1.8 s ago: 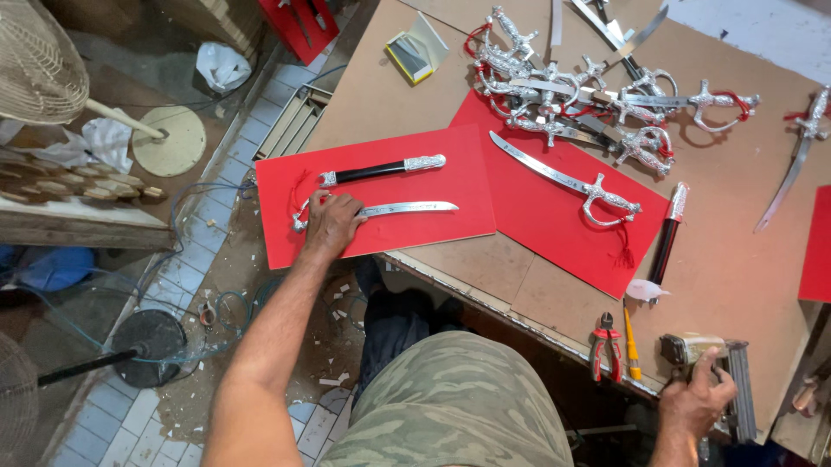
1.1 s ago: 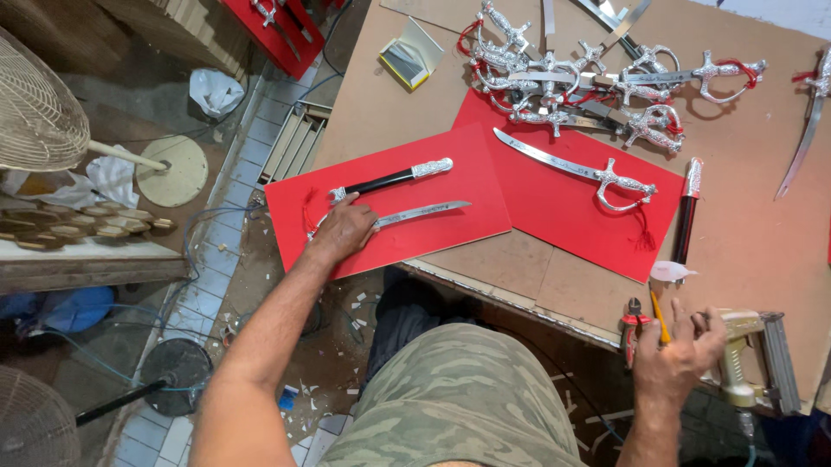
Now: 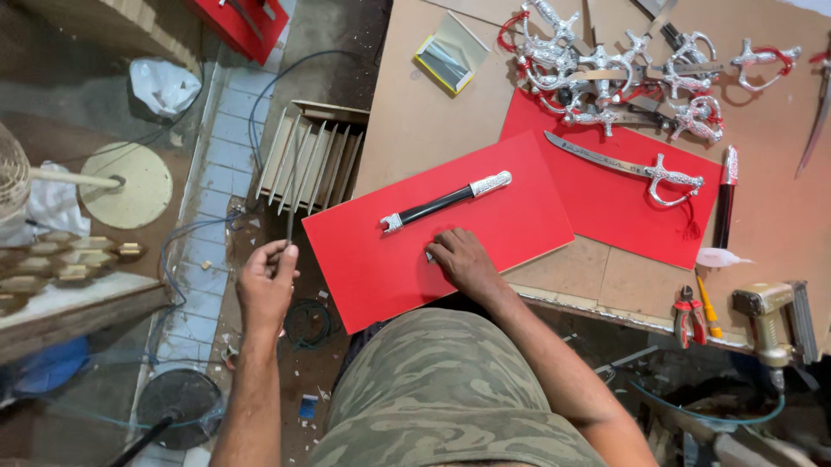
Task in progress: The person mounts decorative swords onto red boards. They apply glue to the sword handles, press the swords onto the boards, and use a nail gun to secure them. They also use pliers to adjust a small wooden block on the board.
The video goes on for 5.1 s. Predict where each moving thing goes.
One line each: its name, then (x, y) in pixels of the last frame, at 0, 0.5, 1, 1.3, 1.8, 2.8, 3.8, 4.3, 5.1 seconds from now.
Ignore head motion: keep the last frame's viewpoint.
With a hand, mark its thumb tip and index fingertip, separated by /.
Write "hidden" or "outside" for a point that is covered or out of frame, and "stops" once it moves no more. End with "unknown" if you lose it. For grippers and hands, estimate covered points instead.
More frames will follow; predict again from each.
red board with black scabbard and wooden block: (438, 231) (522, 226) (583, 146) (508, 187) (497, 314) (541, 352) (563, 336) stops
silver sword with red tassel: (290, 221) (416, 138) (766, 286) stops
red-handled cutting pliers: (688, 315) (688, 315) (688, 315) (688, 315) (688, 307) (789, 457) (781, 456) (792, 460) (780, 465)
left hand: (292, 250)/(289, 245) (407, 160)/(392, 149) (530, 317)/(533, 242) (503, 267)/(493, 225) (582, 383)/(567, 360) outside/(679, 449) outside/(671, 433) outside/(664, 431) outside/(663, 439)
right hand: (430, 257)/(425, 245) (536, 278)/(549, 267) (609, 252)/(641, 245) (691, 306)/(711, 301) (679, 319)/(699, 321) outside outside outside outside

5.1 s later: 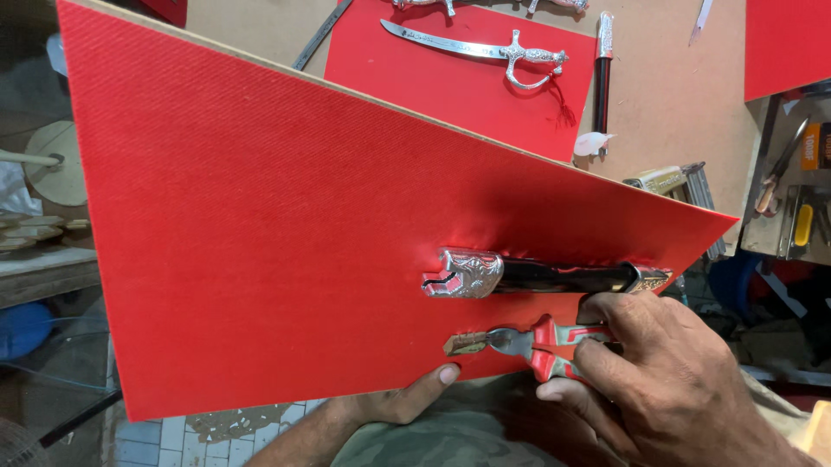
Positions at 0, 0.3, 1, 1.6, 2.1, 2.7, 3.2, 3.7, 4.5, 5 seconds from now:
red board with black scabbard and wooden block: (351, 233) (341, 242) (284, 233) (311, 191) (310, 119) (408, 146) (394, 142) (378, 148) (362, 141) (391, 126)
red-handled cutting pliers: (548, 348) (533, 362) (489, 353) (497, 319) (579, 283) (515, 221) (518, 218) (528, 218) (614, 198) (650, 270)
left hand: (448, 373)/(445, 338) (440, 381)/(444, 345) (400, 372)/(411, 328) (403, 323)/(406, 287) (146, 99)/(208, 103) (244, 117)/(305, 134) (225, 111)/(302, 94) (227, 113)/(304, 98) (234, 118)/(308, 105) (208, 108)/(275, 74)
right hand: (548, 395)/(589, 361) (536, 409)/(572, 375) (500, 405)/(539, 375) (501, 360)/(517, 335) (555, 310)/(593, 299) (509, 268)/(549, 271) (513, 277)/(550, 250) (510, 284)/(553, 259) (623, 257)/(644, 266) (635, 266)/(649, 269)

